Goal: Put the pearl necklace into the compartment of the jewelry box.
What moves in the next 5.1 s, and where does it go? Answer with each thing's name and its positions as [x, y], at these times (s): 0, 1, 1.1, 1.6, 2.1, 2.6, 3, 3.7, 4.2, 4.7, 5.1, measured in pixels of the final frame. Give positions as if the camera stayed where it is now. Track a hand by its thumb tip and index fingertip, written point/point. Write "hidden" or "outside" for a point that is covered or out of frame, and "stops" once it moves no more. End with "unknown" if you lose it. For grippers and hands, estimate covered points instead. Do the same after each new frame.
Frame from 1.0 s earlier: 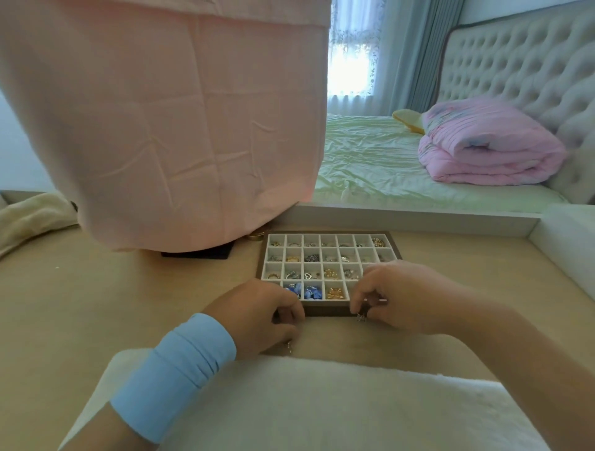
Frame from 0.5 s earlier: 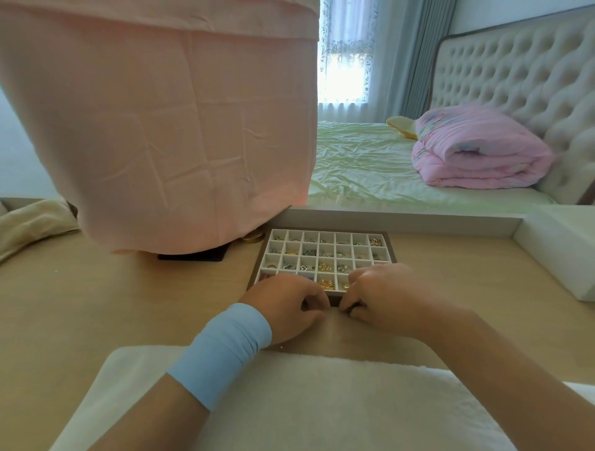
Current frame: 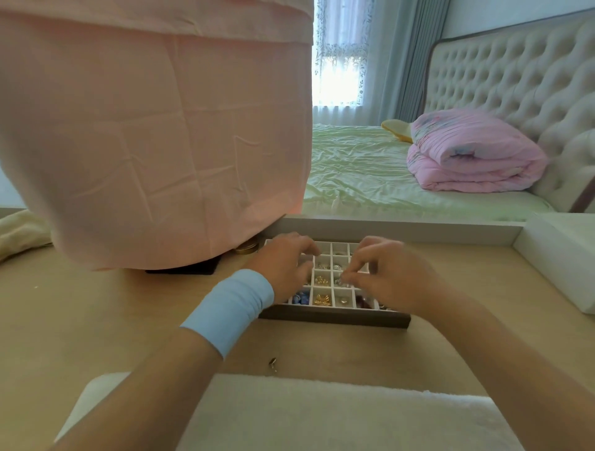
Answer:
small silver earring: [340, 279] [320, 229] [310, 223] [322, 214] [326, 225] [322, 250] hidden hidden hidden hidden hidden
red gem earring: [273, 364] [273, 364] [273, 364] [273, 364] [273, 364] [273, 364] [273, 364] [273, 364] [275, 365] [273, 364] [266, 337]
left hand: [313, 258]/[322, 251] [300, 232]/[305, 228] [307, 224]/[310, 213] [321, 216]/[319, 216] [329, 227]/[328, 222] [314, 235]/[321, 235] [291, 250]/[303, 251] [268, 284]/[274, 282] [278, 357]/[294, 342] [268, 365]/[270, 370] [263, 329]/[271, 329]
right hand: [338, 274]/[346, 281] [320, 227]/[326, 232] [311, 221]/[315, 227] [322, 213]/[322, 211] [327, 222]/[324, 224] [321, 244]/[321, 247] [329, 272]/[330, 278] [303, 284]/[309, 285] [268, 357]/[267, 353] [262, 350]/[270, 351] [257, 330]/[253, 328]

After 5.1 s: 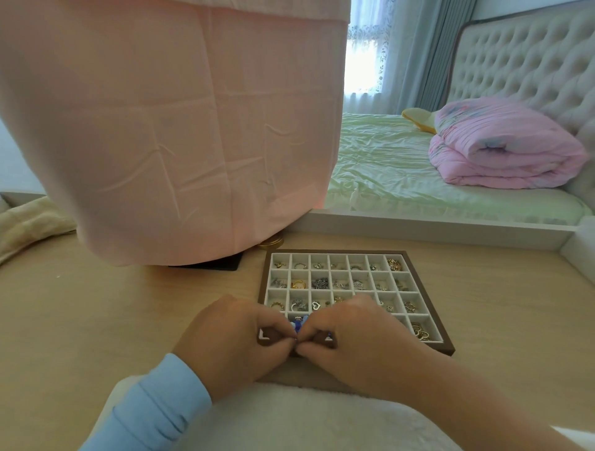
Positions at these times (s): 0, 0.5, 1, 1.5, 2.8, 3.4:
brown compartment jewelry tray: [346, 296] [346, 296] [346, 296] [346, 296] [346, 293] [348, 264]
red gem earring: [297, 343] [295, 252] [273, 233] hidden hidden hidden
left hand: [297, 338]/[304, 337] [293, 249]/[296, 253] [268, 235]/[271, 230] [266, 253]/[272, 244] [317, 342]/[298, 266] [321, 295]/[301, 241]
right hand: [291, 339]/[284, 335] [294, 252]/[286, 247] [274, 232]/[272, 232] [279, 253]/[284, 258] [380, 354]/[393, 262] [376, 304]/[392, 240]

